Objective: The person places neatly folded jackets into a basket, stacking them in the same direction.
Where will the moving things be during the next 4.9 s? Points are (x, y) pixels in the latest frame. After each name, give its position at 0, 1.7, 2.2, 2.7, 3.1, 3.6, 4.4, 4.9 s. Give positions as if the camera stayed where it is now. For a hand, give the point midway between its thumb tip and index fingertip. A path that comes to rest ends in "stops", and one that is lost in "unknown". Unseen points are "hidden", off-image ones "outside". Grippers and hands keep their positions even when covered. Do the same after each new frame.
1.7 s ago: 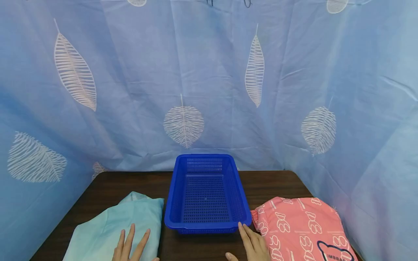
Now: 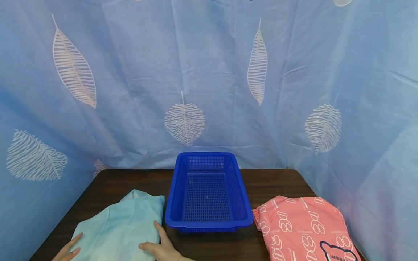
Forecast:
light blue folded jacket: (119, 232) (109, 236) (104, 228) (116, 217) (141, 202) (177, 190) (203, 176) (205, 184)
right hand: (153, 234) (140, 233) (137, 223) (152, 204) (175, 187) (206, 170) (228, 158) (228, 167)

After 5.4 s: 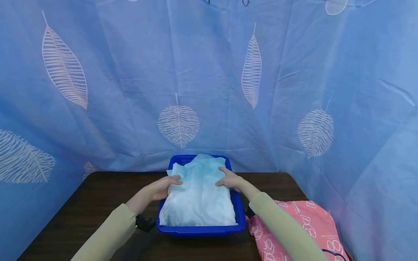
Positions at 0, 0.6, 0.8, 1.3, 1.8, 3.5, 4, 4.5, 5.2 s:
left hand: (186, 180) (183, 179) (178, 176) (177, 183) (191, 184) (285, 245) (279, 240) (276, 231) (274, 226)
right hand: (221, 175) (223, 179) (223, 179) (227, 181) (241, 183) (336, 237) unknown

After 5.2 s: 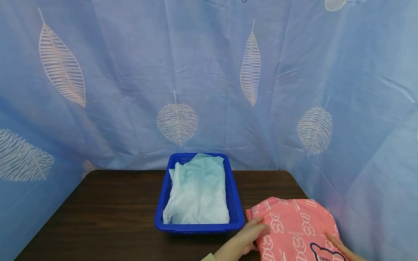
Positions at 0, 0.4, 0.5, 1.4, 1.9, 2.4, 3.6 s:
pink bear-print folded jacket: (297, 232) (295, 231) (296, 230) (299, 228) (302, 222) (297, 213) hidden
left hand: (273, 225) (276, 234) (275, 235) (279, 228) (282, 219) (279, 202) unknown
right hand: (335, 247) (337, 246) (338, 245) (341, 239) (343, 234) (337, 221) unknown

